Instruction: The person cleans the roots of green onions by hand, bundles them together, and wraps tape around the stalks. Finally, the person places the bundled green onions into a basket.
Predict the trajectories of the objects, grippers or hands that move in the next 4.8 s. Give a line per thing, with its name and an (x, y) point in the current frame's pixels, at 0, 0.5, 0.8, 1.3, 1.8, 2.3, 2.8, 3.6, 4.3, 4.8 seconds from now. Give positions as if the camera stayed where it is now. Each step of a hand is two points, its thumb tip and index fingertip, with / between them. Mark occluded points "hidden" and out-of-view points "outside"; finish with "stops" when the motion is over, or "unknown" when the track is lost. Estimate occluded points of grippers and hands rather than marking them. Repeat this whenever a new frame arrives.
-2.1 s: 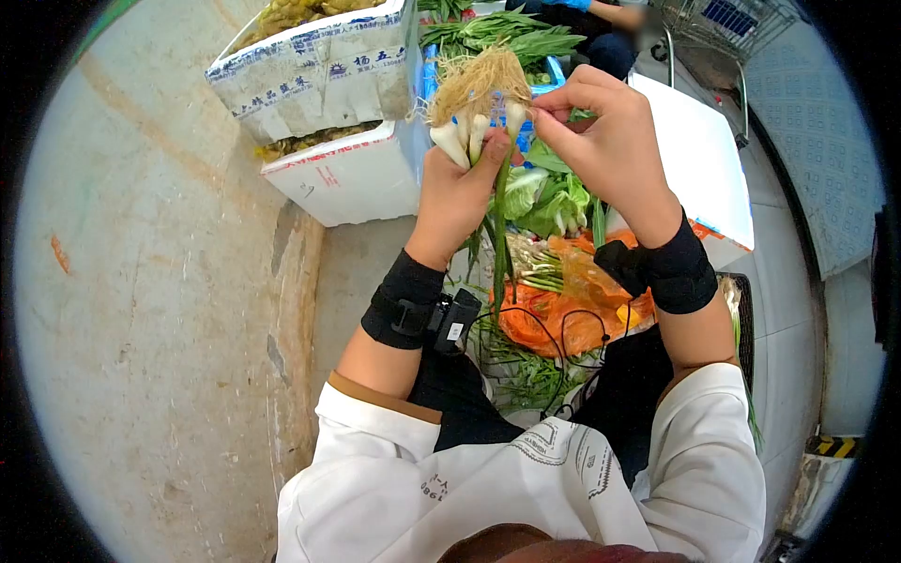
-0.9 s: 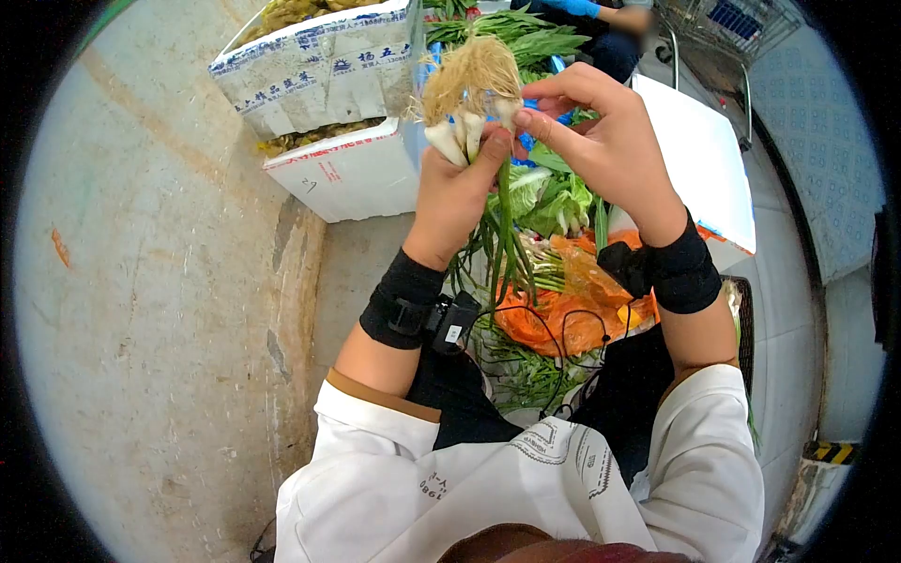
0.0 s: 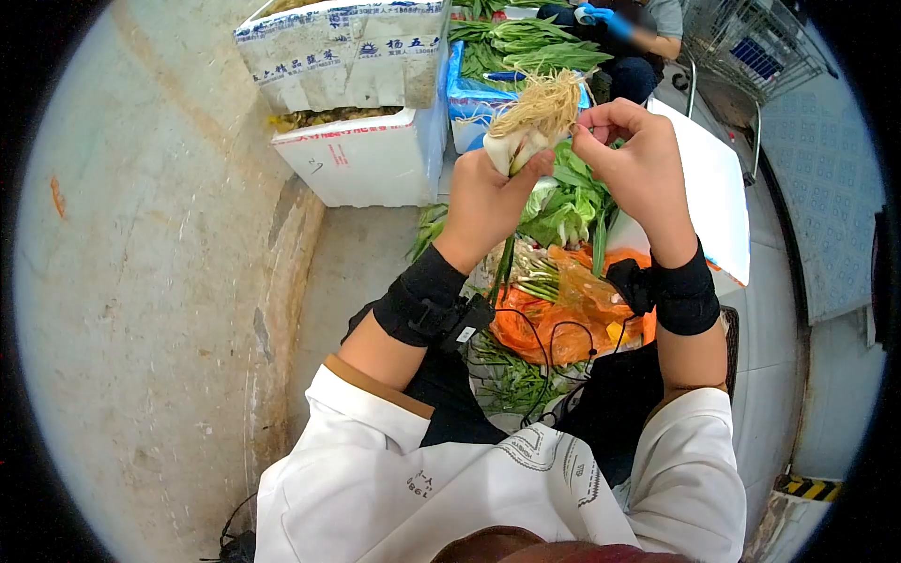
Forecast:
bunch of green onions with roots: (512, 169) (522, 159) (519, 161) (533, 181) (535, 174) (532, 172) (529, 183) (521, 172) (535, 179) (535, 176)
left hand: (550, 153)/(544, 149) (542, 138)/(546, 144) (544, 138)/(552, 141) (557, 159)/(565, 162) (563, 158)/(572, 159) (555, 151)/(563, 154) (548, 179)/(552, 181) (547, 136)/(556, 148) (558, 165)/(567, 156) (558, 164)/(556, 170)
right hand: (576, 131)/(583, 128) (575, 111)/(575, 111) (569, 118)/(564, 111) (583, 153)/(581, 150) (585, 145)/(590, 143) (586, 134)/(587, 136) (589, 154)/(599, 161) (579, 131)/(585, 126) (595, 134)/(599, 133) (580, 133)/(586, 135)

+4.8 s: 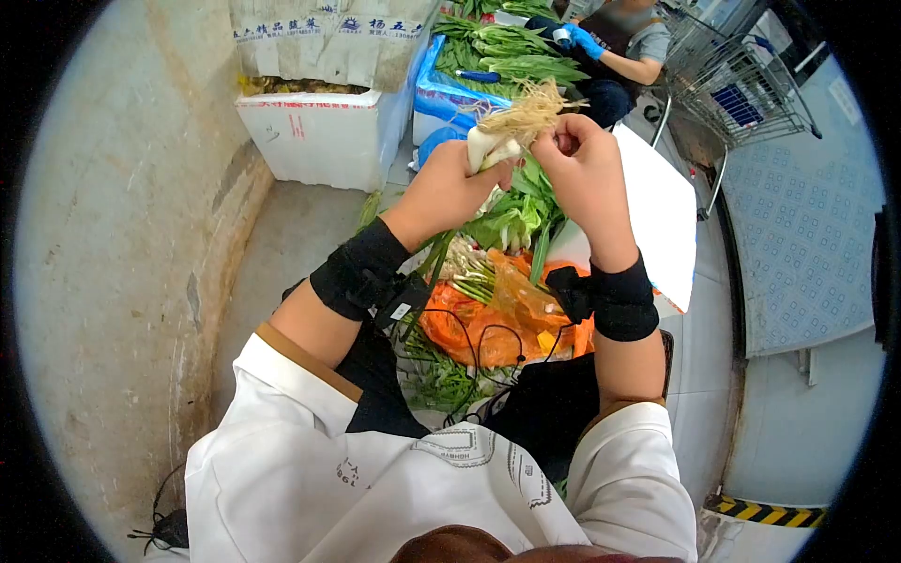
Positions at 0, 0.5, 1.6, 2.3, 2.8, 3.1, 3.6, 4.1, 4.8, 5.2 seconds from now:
bunch of green onions with roots: (484, 172) (470, 167) (470, 165) (476, 171) (465, 158) (462, 156) (451, 143) (458, 150) (474, 139) (470, 148)
left hand: (510, 163)/(507, 169) (500, 130)/(512, 142) (502, 131)/(517, 135) (503, 147)/(502, 119) (490, 116)/(511, 102) (480, 131)/(502, 100) (454, 91)/(458, 89) (434, 81)/(439, 89) (451, 74)/(492, 80) (472, 93)/(495, 104)
right hand: (538, 135)/(544, 139) (560, 136)/(572, 138) (609, 137)/(595, 123) (507, 117)/(509, 95) (492, 89)/(492, 93) (484, 94)/(476, 88) (486, 128)/(485, 94) (505, 173)/(493, 162) (471, 162)/(471, 154) (468, 166)/(460, 165)

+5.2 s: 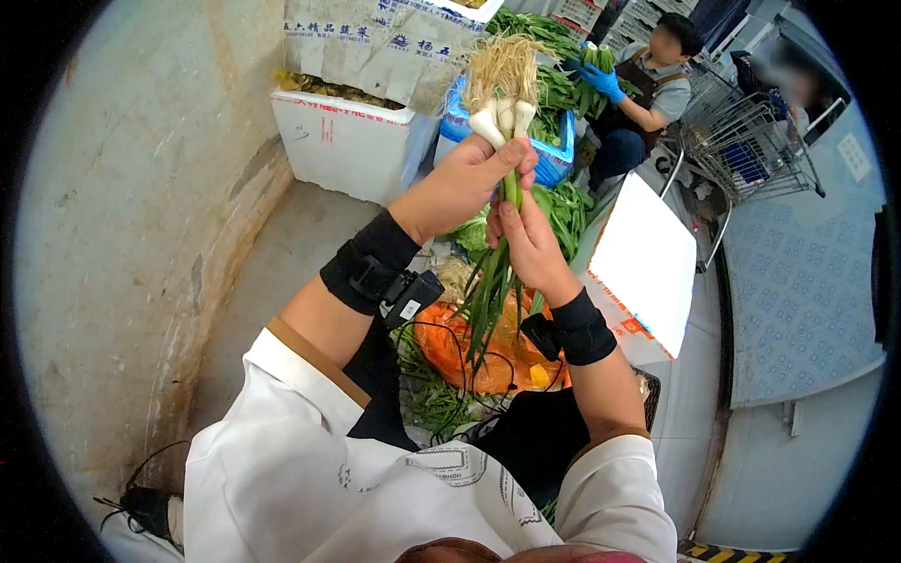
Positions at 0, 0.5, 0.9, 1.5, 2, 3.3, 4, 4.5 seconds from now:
bunch of green onions with roots: (507, 183) (511, 178) (534, 184) (533, 179) (422, 154) (504, 201) (506, 176) (532, 164)
roll of clear tape: hidden hidden hidden hidden hidden (555, 411) (543, 401) (666, 285)
left hand: (519, 134)/(536, 146) (529, 161)/(533, 156) (543, 182)/(561, 153) (554, 173)/(559, 161) (448, 145)/(448, 127) (523, 205)/(523, 196) (532, 175)/(531, 171) (575, 149)/(567, 147)
right hand: (501, 199)/(492, 196) (533, 165)/(539, 148) (524, 168)/(547, 158) (549, 172)/(565, 159) (575, 310)/(577, 296) (568, 418)/(566, 419) (560, 395)/(570, 392) (656, 300)/(659, 289)

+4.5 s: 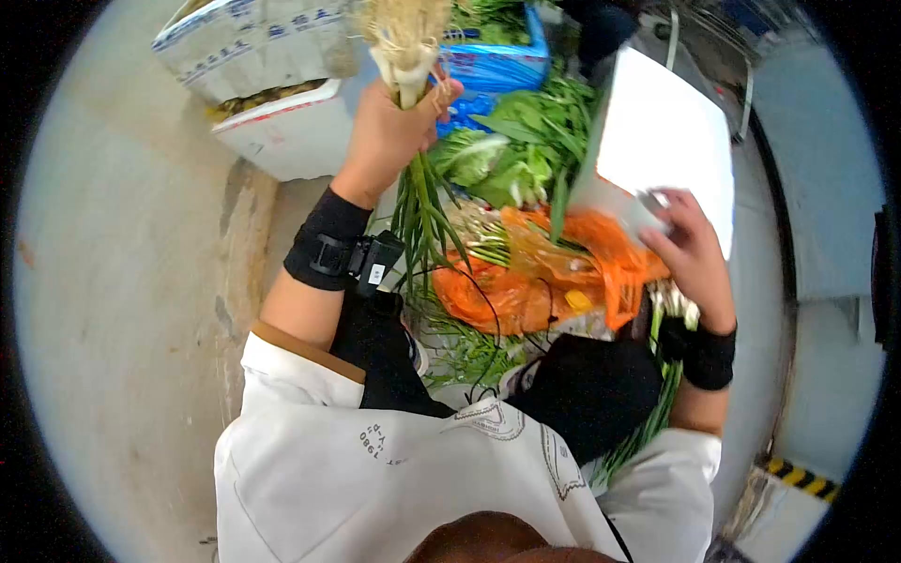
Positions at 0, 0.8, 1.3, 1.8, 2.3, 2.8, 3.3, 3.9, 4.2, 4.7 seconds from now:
bunch of green onions with roots: (411, 127) (469, 175) (495, 172) (485, 173) (473, 145) (469, 143) (487, 147) (497, 144) (501, 144) (510, 139)
roll of clear tape: (649, 211) (564, 165) (589, 169) (595, 193) (604, 142) (541, 107) (543, 114) (570, 107) stops
left hand: (455, 84)/(450, 84) (530, 156)/(524, 135) (543, 161)/(540, 141) (541, 128)/(550, 146) (485, 73)/(521, 94) (454, 73)/(509, 104) (499, 98)/(536, 76) (494, 112)/(534, 88) (490, 99)/(535, 91) (500, 99)/(500, 102)
right hand: (645, 230)/(649, 213) (551, 193)/(606, 128) (563, 179)/(615, 117) (577, 183)/(580, 151) (550, 145)/(554, 132) (494, 119)/(510, 108) (509, 115)/(538, 104) (514, 113)/(570, 99) (520, 119)/(567, 98) (534, 125)/(542, 92)

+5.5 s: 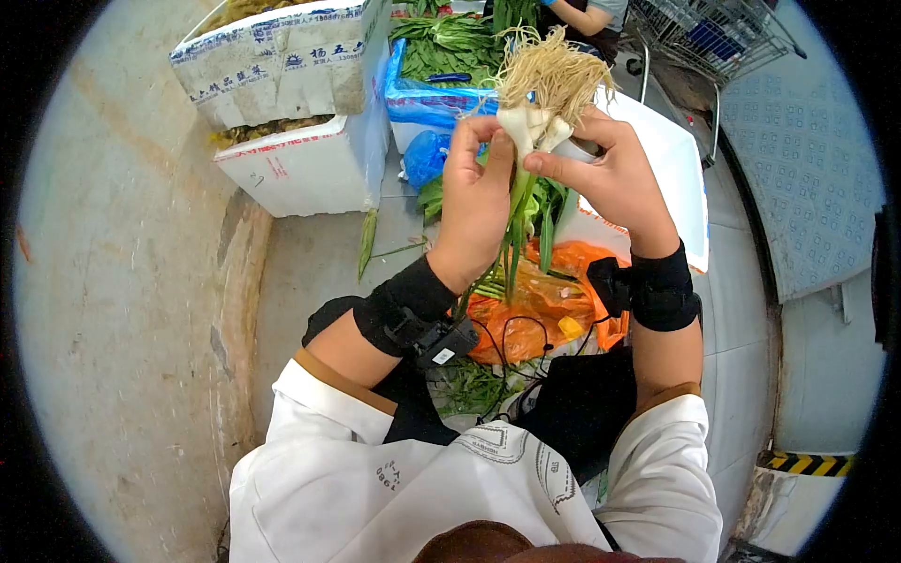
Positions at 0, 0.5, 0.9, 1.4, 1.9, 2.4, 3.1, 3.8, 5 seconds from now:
bunch of green onions with roots: (524, 176) (522, 156) (519, 142) (539, 153) (536, 165) (531, 165) (530, 152) (536, 140) (542, 159)
roll of clear tape: (576, 148) (580, 129) (586, 121) (595, 123) (600, 133) (592, 126) (598, 122) (603, 118) (596, 128)
left hand: (505, 130)/(515, 123) (540, 152)/(523, 121) (530, 136)/(523, 105) (554, 149)/(557, 118) (536, 145)/(556, 131) (527, 140)/(551, 133) (544, 149)/(539, 124) (548, 151)/(538, 113) (544, 149)/(554, 118)
right hand: (529, 162)/(539, 136) (534, 136)/(553, 124) (552, 129)/(560, 105) (550, 130)/(557, 104) (551, 146)/(562, 105) (550, 142)/(560, 103) (550, 132)/(562, 90) (552, 129)/(563, 84) (560, 145)/(562, 99)

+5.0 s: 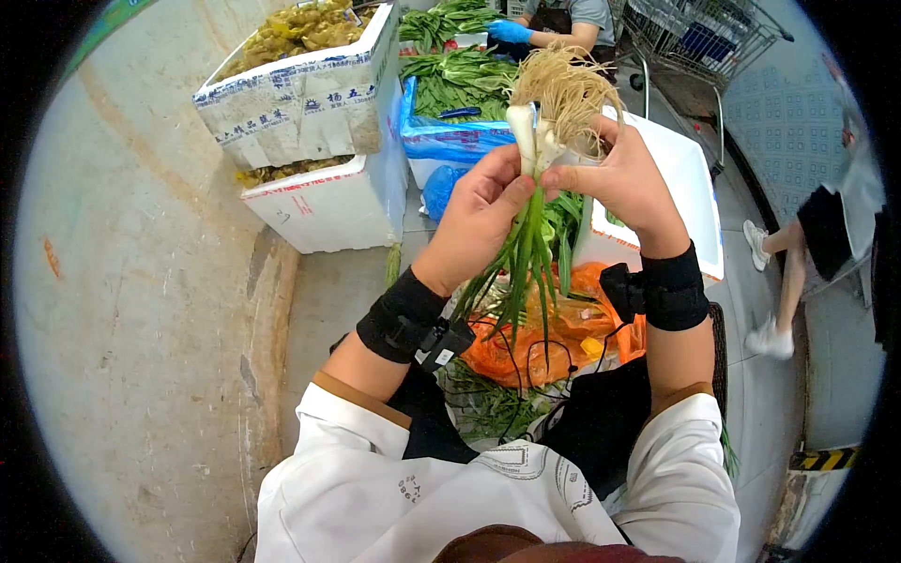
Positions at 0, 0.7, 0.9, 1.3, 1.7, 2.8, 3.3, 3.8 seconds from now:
bunch of green onions with roots: (534, 186) (515, 187) (513, 181) (497, 180) (517, 188) (508, 180) (506, 182) (503, 175)
roll of clear tape: (577, 152) (562, 153) (561, 139) (549, 134) stops
left hand: (534, 177)/(542, 148) (524, 169)/(513, 132) (520, 167)/(516, 133) (511, 168)/(511, 132) (519, 178)/(517, 150) (511, 168)/(506, 134) stops
right hand: (545, 172)/(546, 130) (530, 168)/(543, 120) (526, 161)/(537, 123) (515, 160)/(528, 109) (514, 161)/(520, 123) (518, 150)/(527, 108) (525, 151)/(528, 109) (525, 154)/(531, 103)

